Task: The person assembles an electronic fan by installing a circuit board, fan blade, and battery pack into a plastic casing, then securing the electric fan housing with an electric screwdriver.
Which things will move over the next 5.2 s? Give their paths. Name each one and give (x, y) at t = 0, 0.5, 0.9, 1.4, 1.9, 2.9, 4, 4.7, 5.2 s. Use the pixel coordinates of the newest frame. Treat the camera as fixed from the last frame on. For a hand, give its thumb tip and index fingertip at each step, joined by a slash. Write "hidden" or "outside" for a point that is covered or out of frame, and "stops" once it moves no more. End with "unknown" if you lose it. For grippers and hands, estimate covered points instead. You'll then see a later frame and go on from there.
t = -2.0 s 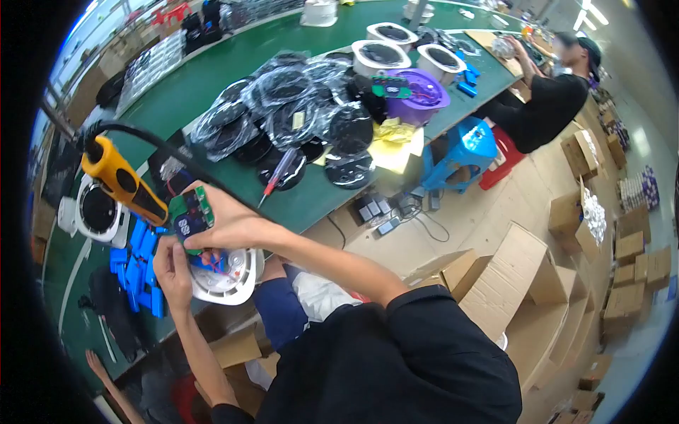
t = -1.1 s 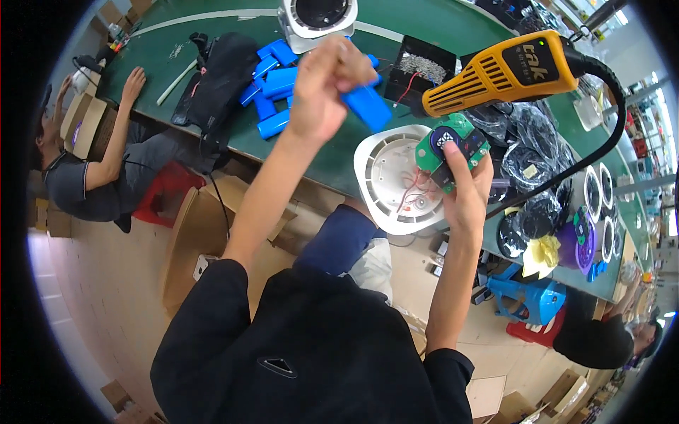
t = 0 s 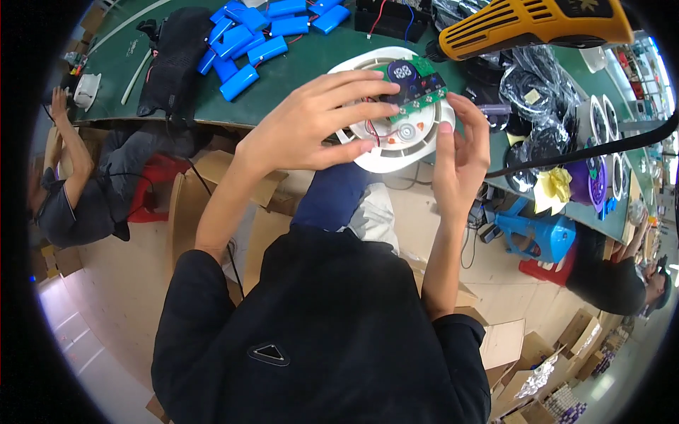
yellow electric screwdriver: (530, 21) (530, 21) (530, 21) (471, 2) (625, 122) (501, 19) (521, 24) (471, 25) (545, 15)
white fan housing with blades: (390, 114) (392, 112) (379, 107) (379, 106) (358, 51) (369, 62) (369, 63) (375, 64) (364, 60)
green circuit board with display: (410, 85) (394, 79) (376, 55) (383, 87) hidden hidden hidden hidden hidden
left hand: (361, 139)/(392, 113) (373, 101)/(383, 57) (361, 83)/(358, 38) (346, 147)/(372, 109) (306, 22)/(322, 28) (383, 68)/(406, 23) (394, 71)/(403, 18) (407, 72)/(410, 21) (375, 69)/(397, 22)
right hand: (440, 125)/(451, 102) (444, 125)/(447, 103) (421, 121)/(435, 102) (405, 46)/(473, 7) unknown

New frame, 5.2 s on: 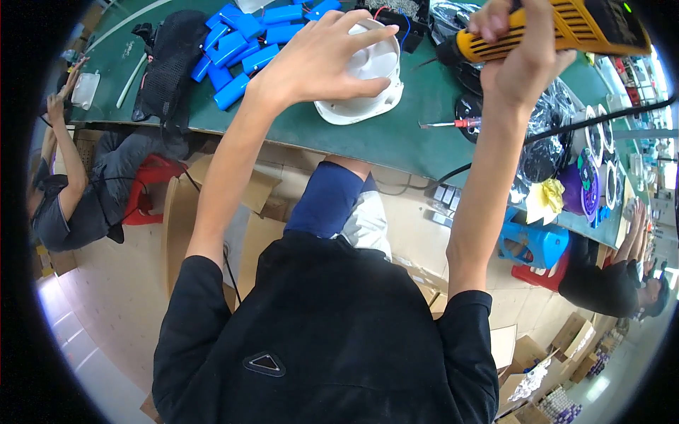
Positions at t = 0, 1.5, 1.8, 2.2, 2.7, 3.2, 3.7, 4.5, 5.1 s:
yellow electric screwdriver: (546, 30) (475, 23) (438, 29) (523, 27) (465, 26) (421, 40) (485, 21) (487, 40) (488, 31)
white fan housing with blades: (360, 72) (335, 76) (337, 76) (336, 76) (337, 76) (337, 77) (338, 76) (332, 68) (334, 71)
left hand: (371, 80)/(394, 32) (339, 88)/(373, 37) (343, 88)/(368, 39) (344, 88)/(374, 33) (342, 86)/(374, 35) (343, 89)/(365, 37) (345, 88)/(373, 34) (355, 70)/(360, 21) (365, 68)/(365, 19)

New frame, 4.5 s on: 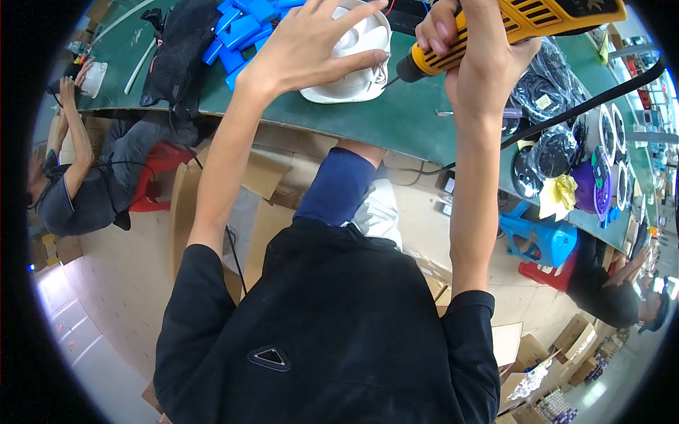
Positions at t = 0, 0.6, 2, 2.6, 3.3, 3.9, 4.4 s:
yellow electric screwdriver: (509, 26) (501, 15) (535, 20) (536, 47) (513, 18) (482, 7) (496, 3)
left hand: (371, 56)/(376, 6) (382, 52)/(382, 4) (381, 47)/(384, 14) (340, 70)/(388, 31) (381, 31)/(394, 10) stops
right hand: outside outside outside (508, 7)/(501, 5) outside outside outside

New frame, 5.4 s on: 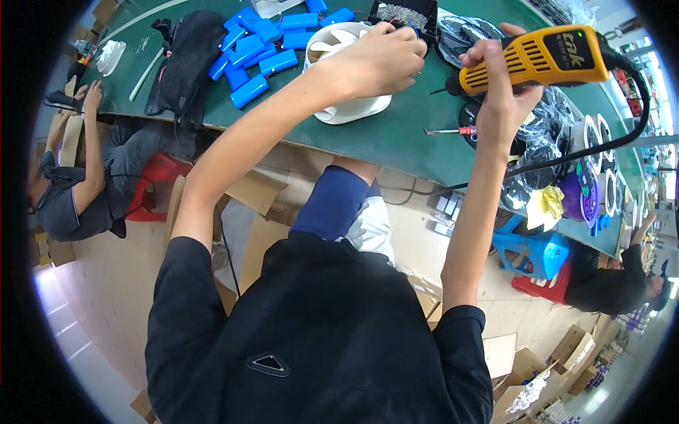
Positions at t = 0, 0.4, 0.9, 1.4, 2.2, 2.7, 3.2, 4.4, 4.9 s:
yellow electric screwdriver: (533, 61) (489, 55) stops
white fan housing with blades: (348, 74) (349, 72) (349, 69) (365, 52) outside outside (460, 1) outside outside
green circuit board with display: hidden hidden hidden hidden (357, 38) outside hidden hidden hidden
white fan housing with lit circuit board: hidden hidden hidden hidden hidden hidden hidden (438, 351) (448, 382)
left hand: (403, 76)/(408, 63) (318, 42)/(316, 38) (300, 62)/(295, 78) (311, 52)/(317, 33) outside outside (443, 67)/(444, 65) (268, 20)/(276, 13) (257, 41)/(268, 35)
right hand: (482, 44)/(496, 27) (393, 93)/(410, 64) (381, 81)/(388, 62) (410, 74)/(406, 58) (383, 118)/(411, 80) (375, 153)/(377, 138) (384, 144)/(395, 144) (434, 345)/(429, 344) (446, 392)/(445, 395)

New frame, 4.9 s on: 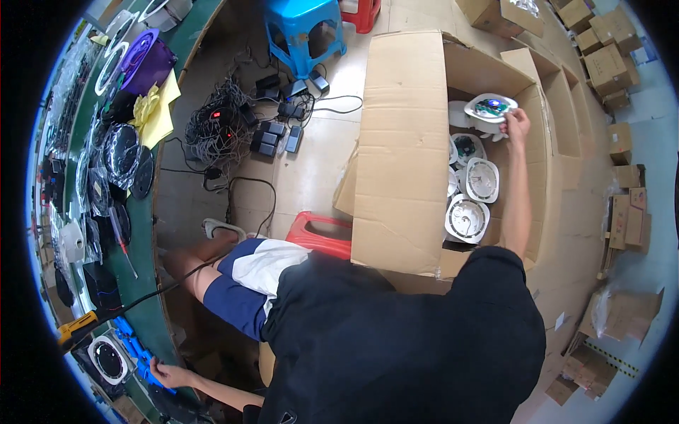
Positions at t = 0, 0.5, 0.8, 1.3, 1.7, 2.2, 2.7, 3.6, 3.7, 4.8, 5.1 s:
white fan housing with lit circuit board: (491, 110) (503, 124) (244, 232) (146, 329) (131, 283) (123, 291) (125, 291) (123, 291) (123, 291) (125, 286) (125, 285)
white plastic ring: (460, 114) (456, 274) (291, 338) (198, 379) (157, 358) (150, 359) stops
left hand: (154, 363)/(149, 356) (251, 259)/(250, 239) (236, 268)/(273, 220) (247, 383)/(236, 375) (182, 365)/(170, 368) (135, 318)/(115, 319) (151, 298)/(126, 285) (150, 297)/(122, 285) (150, 296)/(122, 284) (148, 296)/(110, 289) unknown
right hand: (507, 111)/(510, 113) (577, 137)/(600, 140) (225, 238)/(229, 132) (135, 307)/(130, 297) (127, 261)/(127, 252) (122, 268)/(122, 244) (108, 255)/(106, 237) (52, 265)/(45, 250) (51, 265)/(45, 251) unknown

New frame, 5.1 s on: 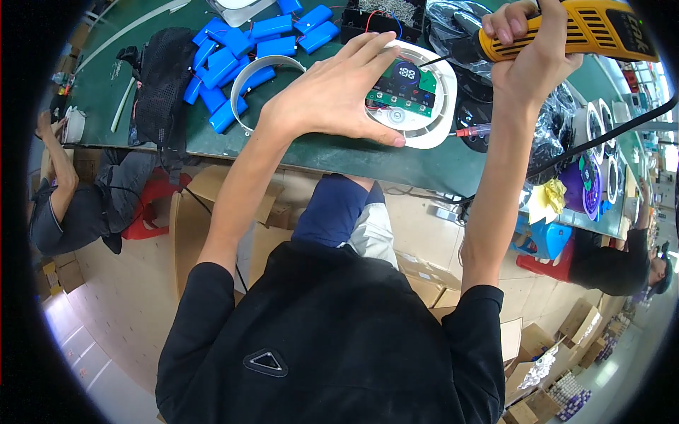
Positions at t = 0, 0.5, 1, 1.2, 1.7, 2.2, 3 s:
yellow electric screwdriver: (564, 31) (477, 22) (485, 23) (471, 23) (470, 18) (494, 27) (502, 32)

